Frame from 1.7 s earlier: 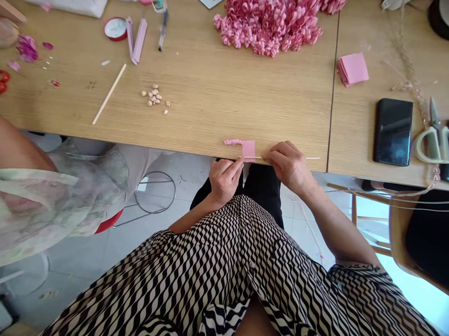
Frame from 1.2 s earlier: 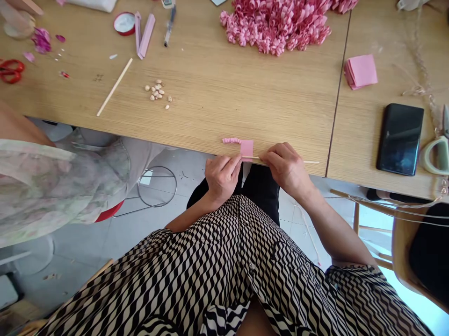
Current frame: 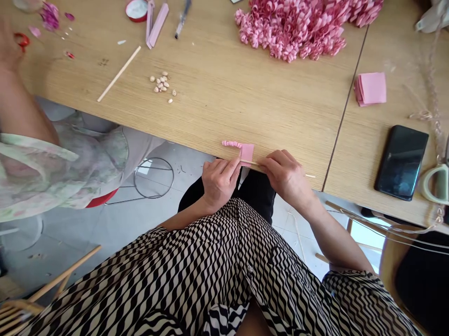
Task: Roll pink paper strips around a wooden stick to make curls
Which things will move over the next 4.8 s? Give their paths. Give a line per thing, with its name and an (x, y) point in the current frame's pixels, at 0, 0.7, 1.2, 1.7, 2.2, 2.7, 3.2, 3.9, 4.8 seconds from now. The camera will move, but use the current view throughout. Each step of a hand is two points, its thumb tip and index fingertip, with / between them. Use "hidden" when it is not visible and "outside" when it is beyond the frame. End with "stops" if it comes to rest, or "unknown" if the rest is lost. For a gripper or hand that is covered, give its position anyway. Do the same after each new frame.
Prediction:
left hand: (240, 165)/(240, 158) (239, 165)/(241, 160) (240, 165)/(241, 161) (239, 166)/(241, 160) (240, 167)/(243, 154) (242, 164)/(242, 151) (238, 167)/(242, 158) (244, 160)/(247, 150) (243, 159)/(248, 150)
right hand: (267, 164)/(258, 167) (244, 152)/(242, 148) (243, 156)/(242, 148) (242, 155)/(244, 149) (239, 157)/(244, 150) (254, 158)/(251, 161) (254, 158)/(251, 162) (255, 158)/(250, 156) (256, 158)/(250, 154)

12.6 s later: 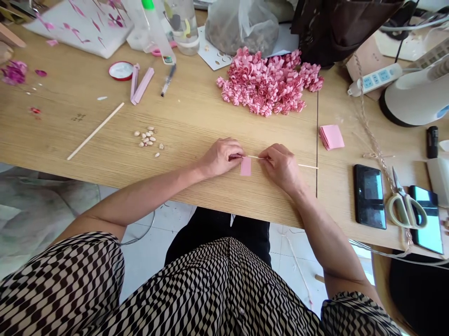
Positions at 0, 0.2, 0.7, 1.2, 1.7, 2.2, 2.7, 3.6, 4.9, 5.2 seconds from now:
pink paper strip with a curled end: (246, 165) (243, 166) (244, 166) (243, 165) (243, 164) (236, 159) (238, 194) (237, 201) stops
thin wooden stick: (275, 161) (276, 160) (269, 161) (269, 161) (270, 158) (268, 171) (274, 209) (256, 219) (262, 219) (262, 218)
left hand: (247, 157)/(245, 158) (244, 160)/(245, 155) (244, 158)/(242, 157) (245, 156)/(243, 158) (242, 149)/(239, 150) (228, 192)/(229, 189) (228, 214)/(230, 213) (230, 219)/(233, 216) (230, 217)/(235, 211) (227, 219)/(230, 215)
right hand: (262, 158)/(259, 161) (264, 156)/(260, 158) (259, 157)/(254, 158) (258, 156)/(251, 155) (259, 153)/(252, 151) (245, 171)/(239, 169) (251, 202)/(242, 197) (248, 215)/(235, 212) stops

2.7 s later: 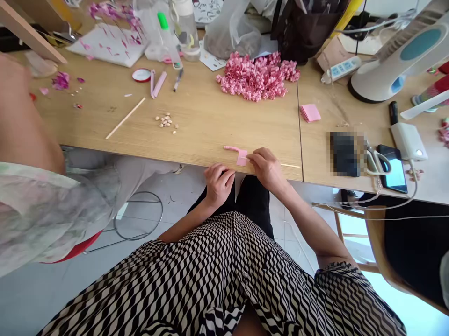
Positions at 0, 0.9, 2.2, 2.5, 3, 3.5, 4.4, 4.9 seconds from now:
thin wooden stick: (269, 162) (256, 174) (260, 174) (260, 174) (261, 174) (261, 174) (251, 173) (250, 170)
right hand: (251, 159)/(244, 158) (249, 170)/(239, 171) (248, 171)/(239, 172) (249, 170)/(240, 173) (247, 171)/(240, 172) (247, 171)/(241, 172) (248, 160)/(243, 162) (247, 159)/(247, 164)

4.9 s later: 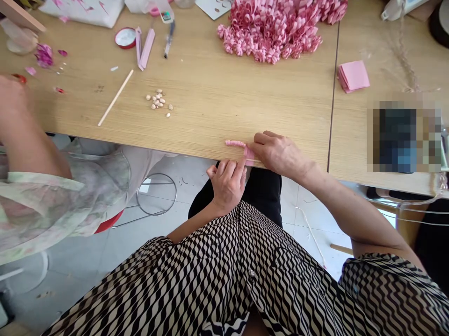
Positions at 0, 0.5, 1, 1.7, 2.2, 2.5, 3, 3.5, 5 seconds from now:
thin wooden stick: (260, 161) (260, 159) (260, 161) (260, 160) (260, 159) (260, 159) (259, 160) (260, 157) (272, 161)

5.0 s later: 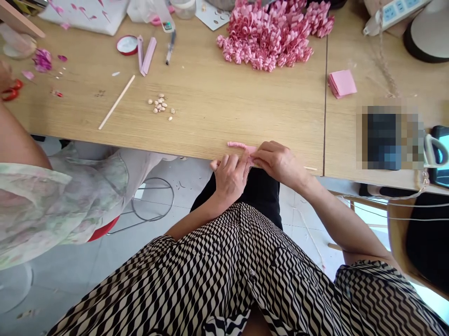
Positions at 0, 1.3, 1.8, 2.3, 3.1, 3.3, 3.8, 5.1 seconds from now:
thin wooden stick: (272, 161) (262, 156) stops
right hand: (253, 158)/(250, 158) (249, 148)/(250, 153) (249, 149)/(250, 152) (251, 147)/(249, 152) stops

